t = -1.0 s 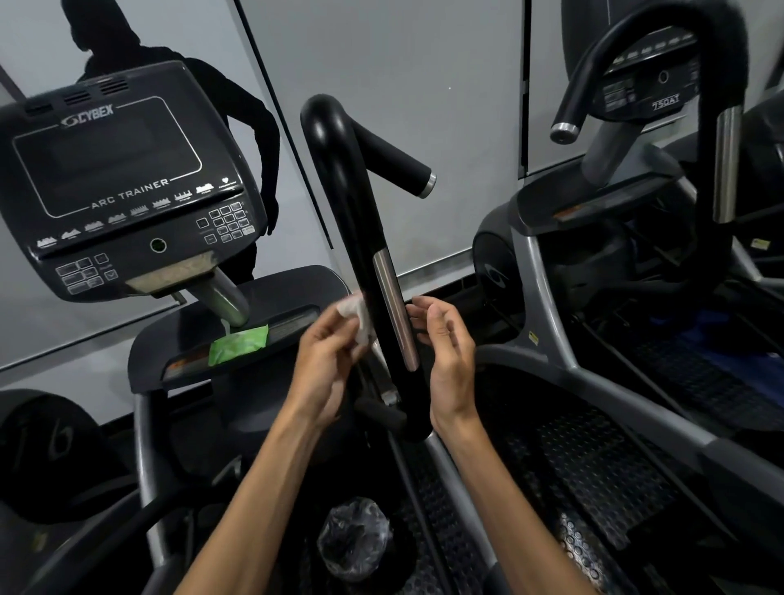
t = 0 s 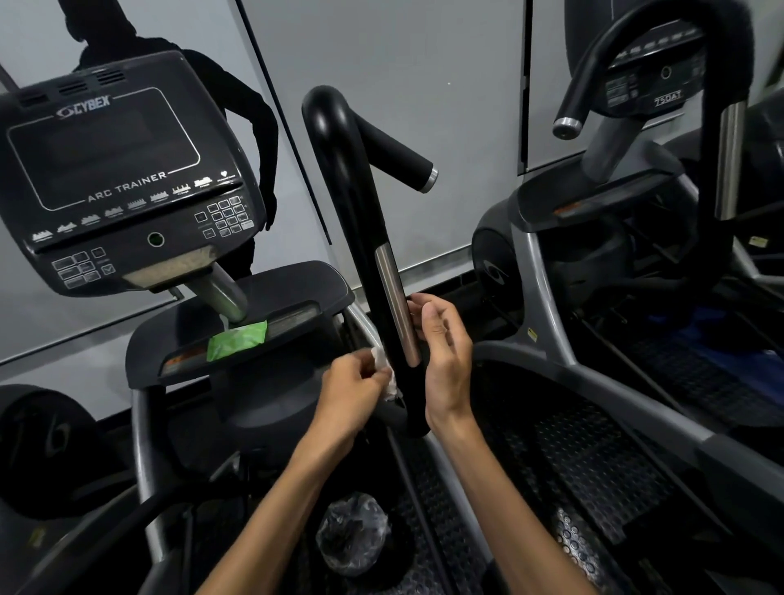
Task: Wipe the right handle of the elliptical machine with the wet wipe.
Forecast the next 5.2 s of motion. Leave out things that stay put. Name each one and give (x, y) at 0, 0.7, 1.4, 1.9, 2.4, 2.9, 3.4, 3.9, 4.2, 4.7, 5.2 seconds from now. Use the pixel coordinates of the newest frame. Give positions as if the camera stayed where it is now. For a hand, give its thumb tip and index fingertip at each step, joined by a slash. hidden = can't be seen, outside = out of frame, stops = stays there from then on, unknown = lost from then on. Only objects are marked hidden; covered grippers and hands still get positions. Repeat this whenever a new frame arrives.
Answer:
white wet wipe: (383, 371) (381, 365) (388, 359) (388, 363) (388, 346) (394, 344) (340, 395) (259, 454) (231, 443) (225, 449) (283, 462)
left hand: (388, 369)/(394, 373) (386, 367)/(394, 381) (396, 361)/(385, 332) (395, 376)/(380, 345) (386, 357)/(387, 337) (391, 358)/(394, 339) (327, 395)/(339, 381) (234, 468)/(229, 467) (209, 457)/(211, 459) (235, 442)/(234, 432) (276, 465)/(283, 459)
right hand: (428, 305)/(410, 299) (426, 308)/(412, 301) (428, 311)/(411, 305) (428, 307)/(411, 304) (424, 311)/(408, 308) (423, 313)/(407, 310) (382, 362)/(381, 351) (266, 448)/(266, 438) (240, 426)/(241, 430) (239, 457)/(225, 451) (287, 472)/(287, 463)

